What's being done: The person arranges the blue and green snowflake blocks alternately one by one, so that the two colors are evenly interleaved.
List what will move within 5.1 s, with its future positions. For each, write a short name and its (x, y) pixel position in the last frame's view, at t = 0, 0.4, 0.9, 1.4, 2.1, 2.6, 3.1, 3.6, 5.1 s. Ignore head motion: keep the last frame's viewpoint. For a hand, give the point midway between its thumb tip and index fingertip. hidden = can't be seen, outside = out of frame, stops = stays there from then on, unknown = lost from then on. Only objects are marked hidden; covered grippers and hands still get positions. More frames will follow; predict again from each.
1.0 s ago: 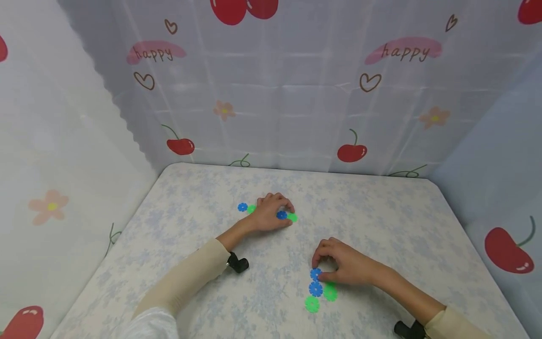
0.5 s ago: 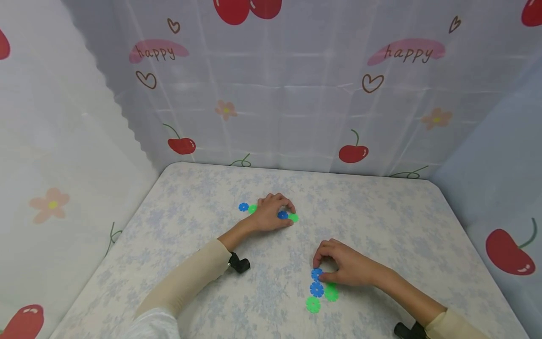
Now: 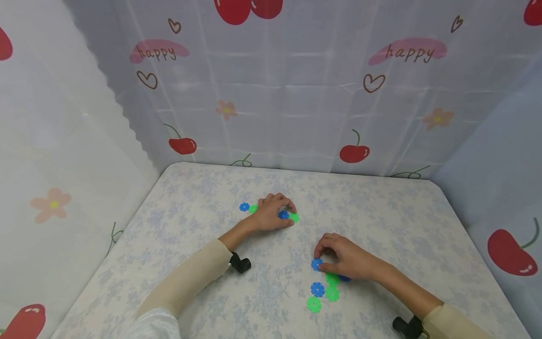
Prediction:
blue snowflake block: (317, 265) (316, 256) (315, 246) (314, 238) (308, 224) (305, 219) stops
right hand: (318, 263) (318, 256) (317, 246) (316, 237) (311, 223) (308, 217) (306, 221) (305, 221) (314, 306)

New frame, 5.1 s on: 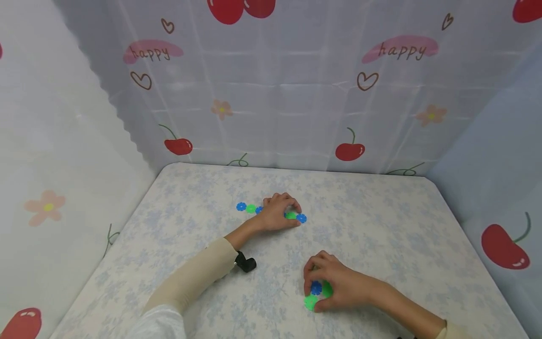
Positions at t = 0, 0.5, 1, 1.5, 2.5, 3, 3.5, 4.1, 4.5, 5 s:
green snowflake block: (311, 302) (306, 295) (301, 281) (304, 273) (312, 257) (318, 241) (317, 225) (313, 219) stops
right hand: (311, 303) (306, 295) (302, 282) (304, 274) (313, 258) (320, 242) (319, 227) (315, 221) (314, 220) (319, 223)

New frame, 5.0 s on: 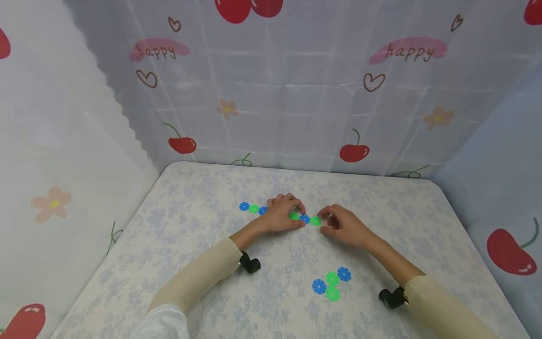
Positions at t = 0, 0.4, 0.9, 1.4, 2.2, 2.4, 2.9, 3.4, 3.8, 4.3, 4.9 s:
blue snowflake block: (319, 286) (319, 286) (319, 285) (318, 283) (324, 259) (324, 255) (329, 244) (329, 232) (328, 226) (326, 223) (326, 222)
left hand: (307, 219) (309, 219) (319, 220) stops
right hand: (322, 224) (326, 250) (320, 286) (319, 285) (324, 261) (324, 257) (328, 246) (330, 234) (331, 227) (328, 223) (327, 223)

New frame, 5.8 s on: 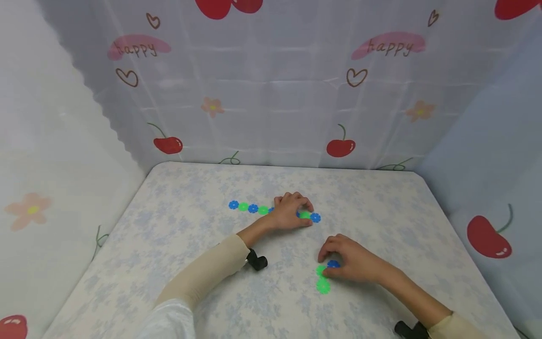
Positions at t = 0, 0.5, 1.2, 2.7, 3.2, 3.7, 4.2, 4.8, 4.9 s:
green snowflake block: (322, 270) (322, 271) (321, 261) (326, 220) stops
right hand: (323, 269) (323, 270) (323, 260) (330, 220) (328, 218) (327, 219) (331, 228) (334, 267) (334, 268)

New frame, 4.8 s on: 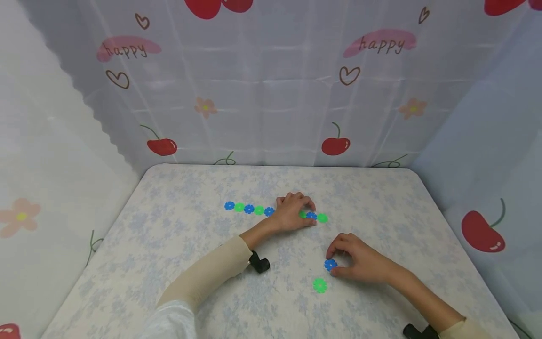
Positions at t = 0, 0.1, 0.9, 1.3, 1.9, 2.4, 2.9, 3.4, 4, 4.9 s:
blue snowflake block: (330, 265) (330, 265) (336, 260) (338, 249) (337, 231) (336, 222) stops
left hand: (318, 217) (319, 217) (325, 218) (325, 217) (325, 217) (325, 218) (325, 217) (325, 217) (324, 218) (331, 218)
right hand: (331, 266) (331, 266) (336, 262) (338, 250) (338, 233) (337, 223) (335, 219) (334, 220) (332, 227) (318, 292)

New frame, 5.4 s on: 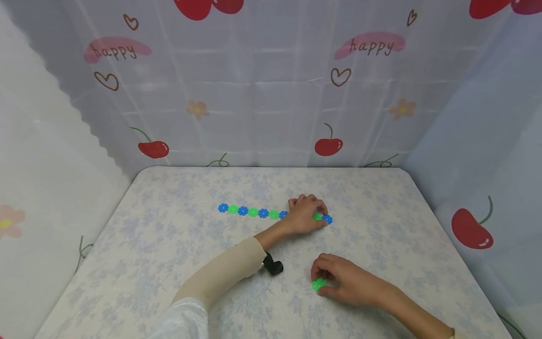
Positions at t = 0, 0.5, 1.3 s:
green snowflake block: (318, 284) (330, 263) (340, 228)
right hand: (318, 287) (328, 266) (340, 231)

